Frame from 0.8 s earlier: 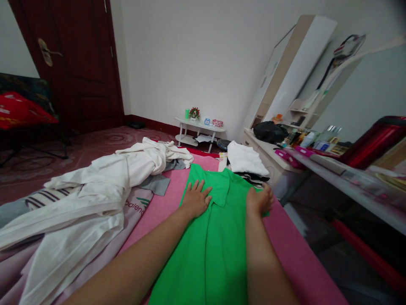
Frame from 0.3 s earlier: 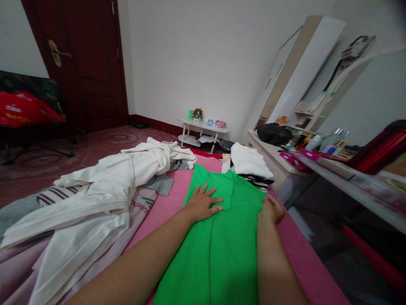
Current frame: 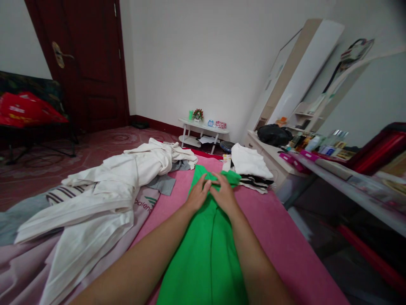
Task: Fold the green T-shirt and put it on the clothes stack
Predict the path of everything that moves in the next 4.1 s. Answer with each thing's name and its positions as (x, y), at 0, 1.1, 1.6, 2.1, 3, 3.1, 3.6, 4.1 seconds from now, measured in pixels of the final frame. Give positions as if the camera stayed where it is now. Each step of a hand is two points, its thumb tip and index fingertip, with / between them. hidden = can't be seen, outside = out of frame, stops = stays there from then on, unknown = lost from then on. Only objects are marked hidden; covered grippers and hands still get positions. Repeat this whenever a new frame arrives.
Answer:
green T-shirt: (206, 237) (211, 278) (205, 248) (200, 230) (201, 226) (205, 228) (210, 223) (208, 238)
left hand: (211, 182)/(209, 175) (217, 179)/(213, 175) (205, 187)/(209, 178) (216, 178)/(208, 176) (211, 181)/(204, 172) (208, 182)/(203, 171) (206, 182)/(202, 169) (200, 182)/(206, 174)

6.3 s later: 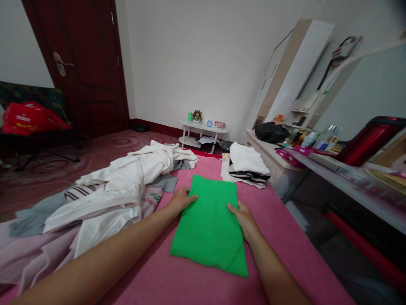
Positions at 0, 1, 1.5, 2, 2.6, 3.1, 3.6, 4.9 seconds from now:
green T-shirt: (211, 225) (211, 224) (212, 225) (213, 227) (217, 233) (219, 232) (218, 232) (213, 230)
left hand: (200, 198)/(196, 196) (191, 207)/(193, 198) (181, 260)/(185, 260) (177, 252)/(176, 255) (218, 227)/(220, 213) (216, 226)/(217, 211) (216, 225)/(217, 210) (208, 211)/(207, 193)
right hand: (227, 206)/(227, 202) (243, 224)/(244, 223) (243, 280)/(243, 287) (251, 283)/(257, 296) (239, 289)/(240, 296) (245, 287)/(240, 285) (249, 288)/(242, 290) (235, 233)/(243, 239)

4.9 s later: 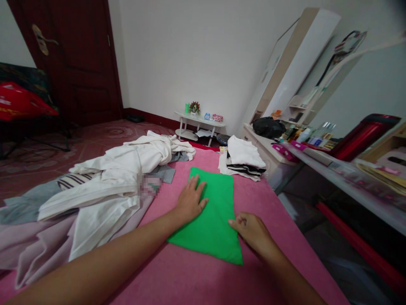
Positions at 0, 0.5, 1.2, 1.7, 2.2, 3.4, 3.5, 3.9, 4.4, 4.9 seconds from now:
green T-shirt: (211, 217) (208, 212) (215, 200) (219, 201) (206, 202) (207, 203) (207, 203) (207, 202) (214, 192) (215, 188)
left hand: (207, 199)/(205, 183) (205, 168)/(198, 156) (187, 203)/(195, 211) (220, 206)/(223, 192) (198, 173)/(202, 169) unknown
right hand: (231, 219)/(238, 225) (226, 177)/(226, 176) (250, 213)/(240, 212) (225, 194)/(217, 195) (210, 187)/(203, 188) (221, 181)/(220, 175) (221, 182)/(221, 175) (218, 182)/(217, 174) (191, 203)/(190, 200) (198, 188)/(197, 195)

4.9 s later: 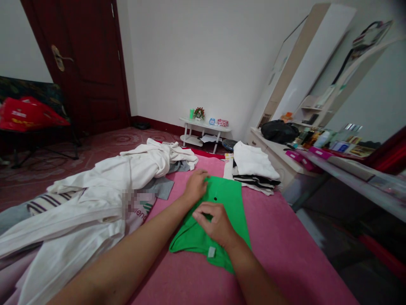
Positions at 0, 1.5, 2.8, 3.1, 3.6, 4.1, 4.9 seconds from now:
green T-shirt: (219, 208) (226, 226) (254, 164) (251, 161) (253, 161) stops
left hand: (206, 183)/(211, 179) (228, 191)/(225, 208) (209, 195)/(212, 198) (210, 196)/(213, 198) (210, 197)/(213, 199) (210, 196)/(213, 198) (214, 211)/(216, 207)

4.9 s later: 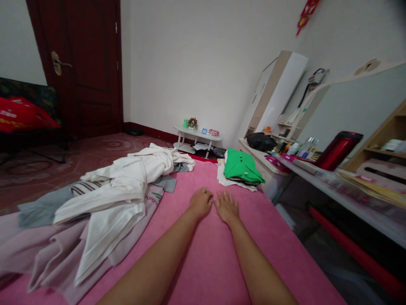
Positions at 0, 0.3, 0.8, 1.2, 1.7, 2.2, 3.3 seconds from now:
white T-shirt: (121, 193) (121, 193) (121, 193) (128, 187) (123, 190) (186, 220) (198, 227)
left hand: (212, 199)/(213, 197) (214, 213)/(215, 204) (177, 201)/(183, 188) (133, 164)/(123, 161) (138, 142)/(135, 146) (250, 234)/(239, 221) (196, 206)/(197, 200)
right hand: (215, 198)/(219, 191) (216, 209)/(219, 200) (221, 208)/(219, 203) stops

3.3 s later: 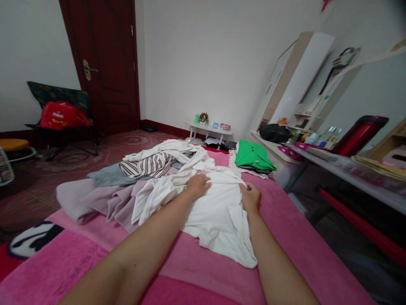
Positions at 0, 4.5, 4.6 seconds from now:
white T-shirt: (213, 203) (221, 187) (223, 188)
left hand: (211, 185)/(211, 181) (199, 213)/(206, 217) (198, 217)/(204, 219)
right hand: (241, 185)/(241, 185) (232, 195)/(232, 192) (240, 210)/(244, 193)

